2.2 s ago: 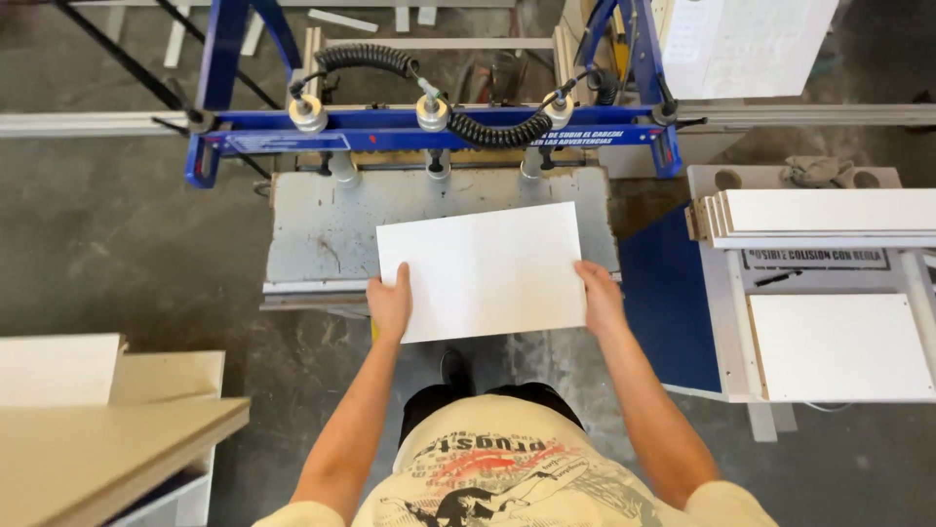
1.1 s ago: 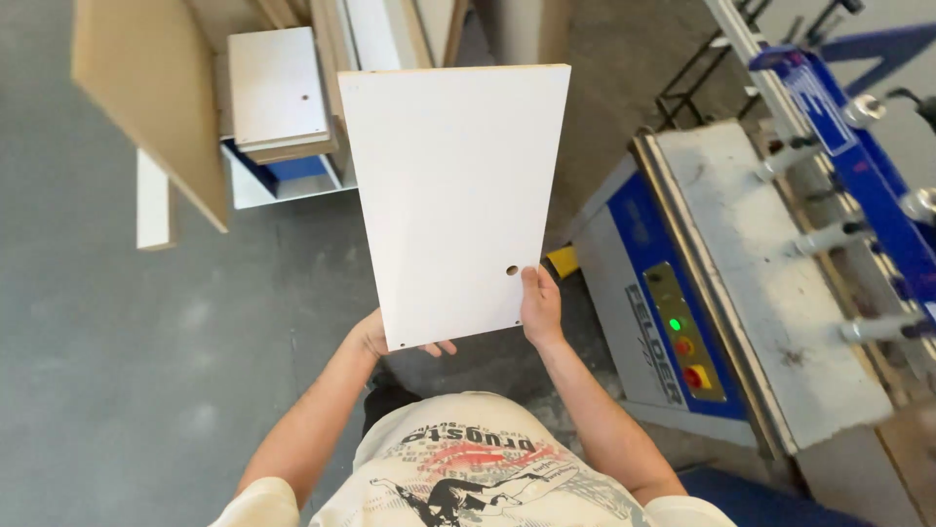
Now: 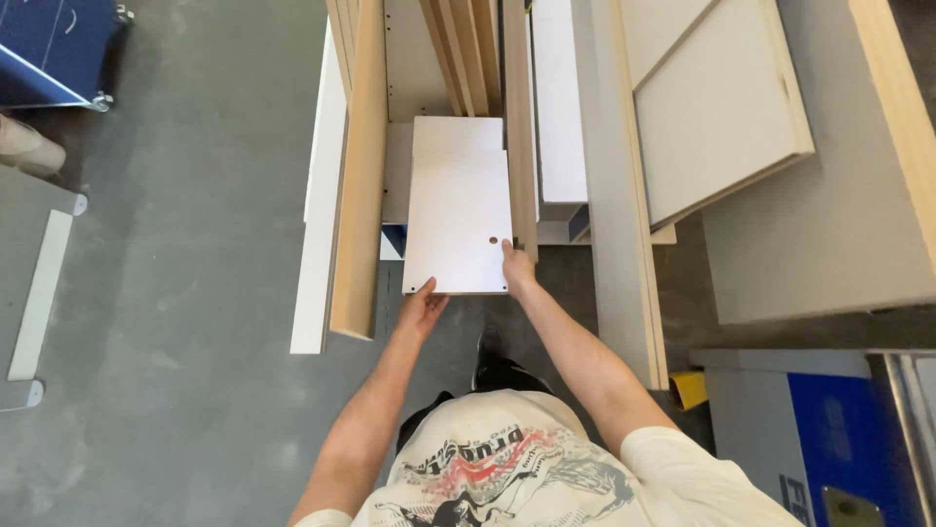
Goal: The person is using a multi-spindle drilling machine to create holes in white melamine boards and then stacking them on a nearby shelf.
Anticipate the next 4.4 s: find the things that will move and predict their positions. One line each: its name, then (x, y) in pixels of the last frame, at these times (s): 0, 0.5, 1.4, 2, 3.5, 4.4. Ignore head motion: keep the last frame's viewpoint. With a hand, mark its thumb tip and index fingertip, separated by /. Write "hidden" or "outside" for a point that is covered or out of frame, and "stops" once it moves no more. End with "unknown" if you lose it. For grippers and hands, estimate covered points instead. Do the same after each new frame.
white melamine board with drilled holes: (458, 220) (455, 190) (451, 187) hidden hidden hidden
left hand: (435, 276)/(432, 283) (430, 260)/(429, 276) (477, 335)/(473, 339) outside outside outside
right hand: (504, 242)/(503, 258) (488, 269)/(499, 239) (509, 357)/(508, 354) outside outside outside

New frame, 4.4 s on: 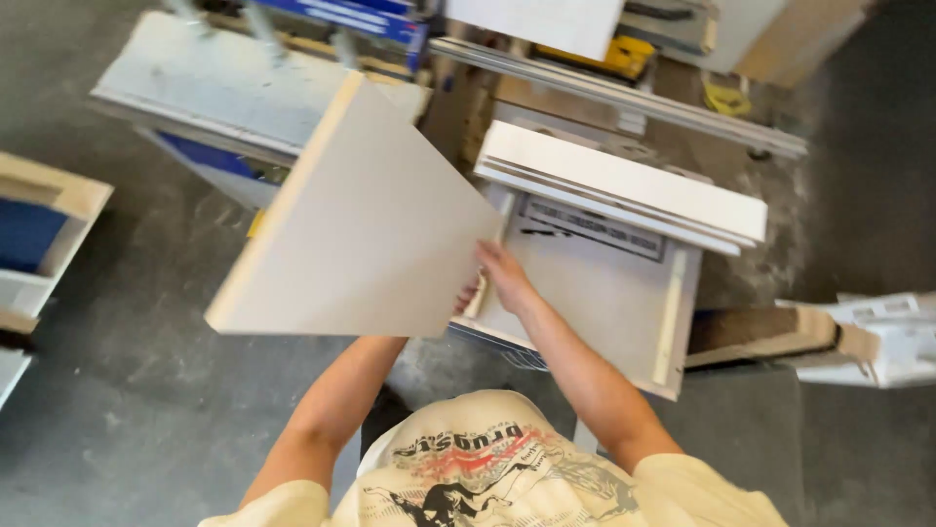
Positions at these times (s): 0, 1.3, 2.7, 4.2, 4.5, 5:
white melamine board: (358, 227) (216, 91) (211, 31) outside outside outside
left hand: (382, 224)/(408, 248) (206, 118)/(190, 124) (210, 127)/(207, 94) (236, 67)/(230, 38) stops
right hand: (476, 247)/(480, 242) (321, 133)/(348, 141) (297, 136)/(333, 122) (335, 88)/(367, 74) (342, 96)/(369, 80) (340, 99)/(367, 89)

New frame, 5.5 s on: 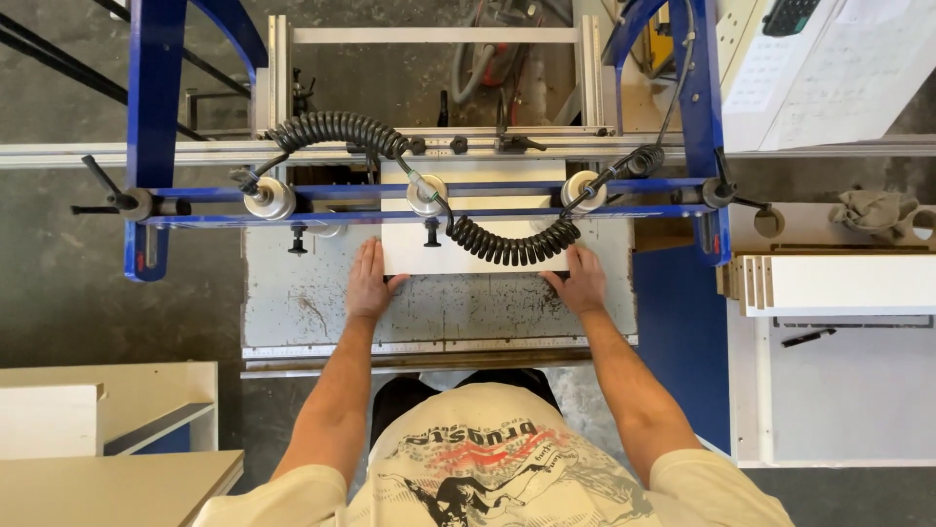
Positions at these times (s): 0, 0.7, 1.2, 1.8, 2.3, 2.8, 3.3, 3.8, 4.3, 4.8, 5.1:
white melamine board: (474, 218) (474, 218) (474, 217) (473, 217) (473, 218) (476, 217) (476, 237) (479, 291) (490, 359) (659, 459) outside
left hand: (411, 278)/(378, 244) (412, 277)/(379, 245) (412, 277)/(379, 244) (412, 277)/(379, 243) (412, 277)/(380, 243) (412, 278)/(380, 244) (414, 280)/(377, 243) (408, 286)/(379, 278) (415, 334)/(391, 337) (595, 426)/(575, 428) (674, 461)/(671, 493)
right hand: (542, 272)/(568, 248) (542, 274)/(568, 249) (543, 272)/(568, 247) (543, 273)/(568, 248) (542, 273)/(568, 251) (542, 273)/(569, 252) (538, 276)/(571, 241) (550, 286)/(580, 277) (569, 326)/(583, 323) (748, 495)/(793, 481) outside

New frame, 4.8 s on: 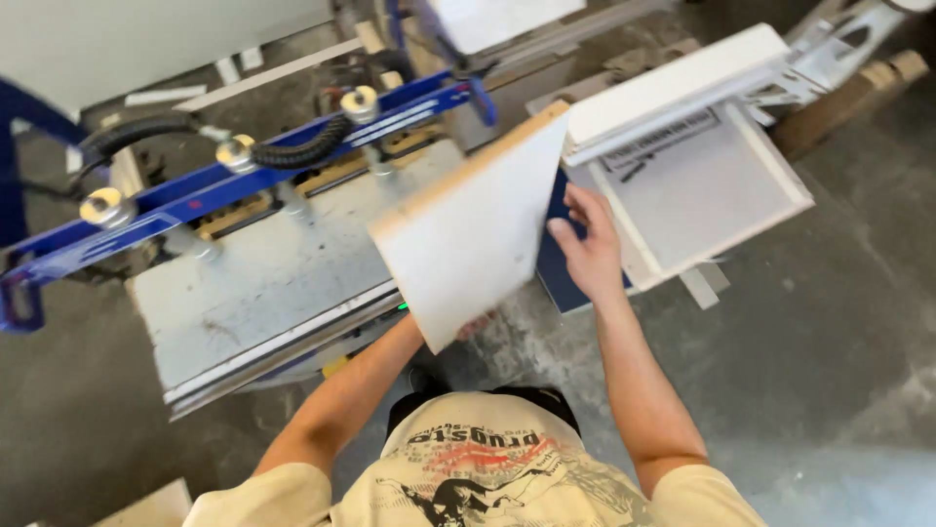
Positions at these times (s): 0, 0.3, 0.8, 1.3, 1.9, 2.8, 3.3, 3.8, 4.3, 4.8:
white melamine board: (475, 227) (628, 233) (715, 255) (706, 208) (712, 202) (706, 189) stops
left hand: (455, 262)/(464, 291) (532, 260)/(563, 302) (654, 280)/(634, 292) (657, 216)/(642, 236) (730, 253)/(672, 229) (738, 296)/(699, 288) outside outside outside outside
right hand: (554, 221)/(570, 188) (721, 229)/(711, 224) (797, 254)/(774, 267) (754, 206)/(742, 217) (743, 218)/(726, 236) (695, 281)/(672, 314) outside outside outside outside

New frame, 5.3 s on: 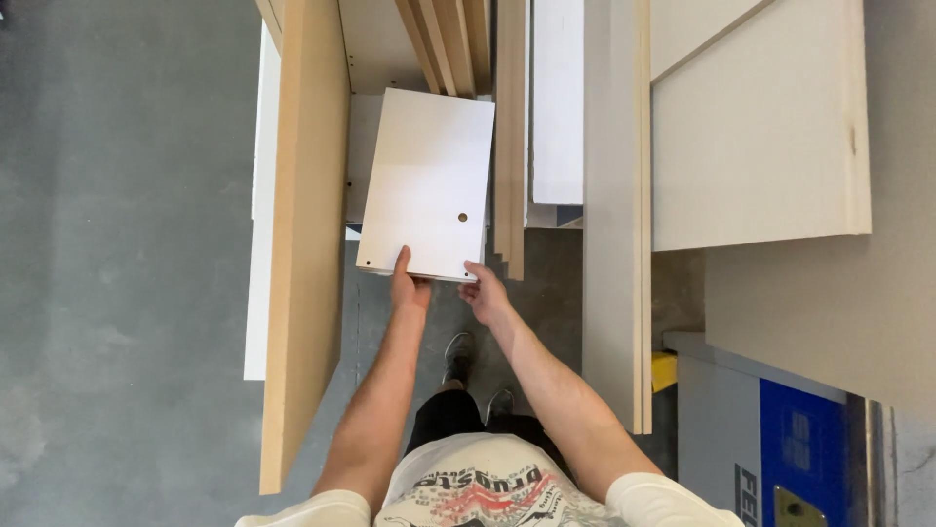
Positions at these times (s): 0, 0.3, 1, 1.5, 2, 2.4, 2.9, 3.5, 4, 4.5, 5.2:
white melamine board with drilled holes: (427, 183) (426, 188) (711, 339) outside outside outside outside outside outside outside outside
left hand: (407, 237)/(411, 245) (408, 244)/(403, 255) (560, 415)/(577, 371) outside outside outside outside outside outside outside outside/(463, 516)
right hand: (464, 261)/(471, 267) (459, 205)/(464, 215) (667, 478)/(716, 458) outside outside outside outside outside outside outside outside

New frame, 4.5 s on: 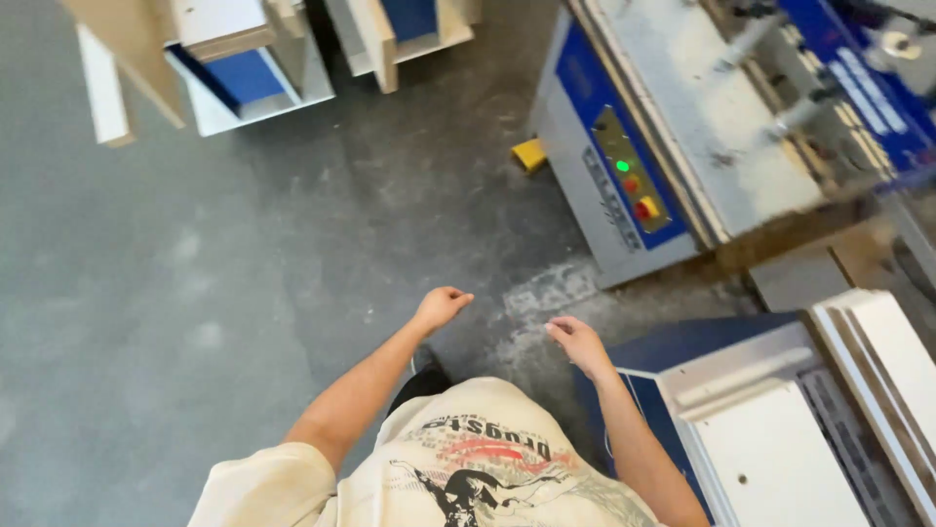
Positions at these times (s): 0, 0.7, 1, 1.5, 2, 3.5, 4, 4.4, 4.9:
stack of white drilled boards: (219, 18) (219, 18) (219, 18) (243, 7) (251, 35) (378, 119) (486, 265) (620, 364) (742, 453)
left hand: (473, 296)/(465, 299) (270, 134)/(285, 158) (232, 47)/(252, 83) outside/(238, 50) (187, 28)/(235, 52) (327, 8)/(338, 41) (511, 160)/(493, 177) (676, 269)/(639, 267) (767, 377)/(723, 354)
right hand: (548, 325)/(552, 324) (354, 145)/(364, 155) (314, 65)/(327, 81) outside/(284, 12) outside (409, 75)/(416, 114) (509, 284)/(489, 330) (692, 427)/(641, 463) outside

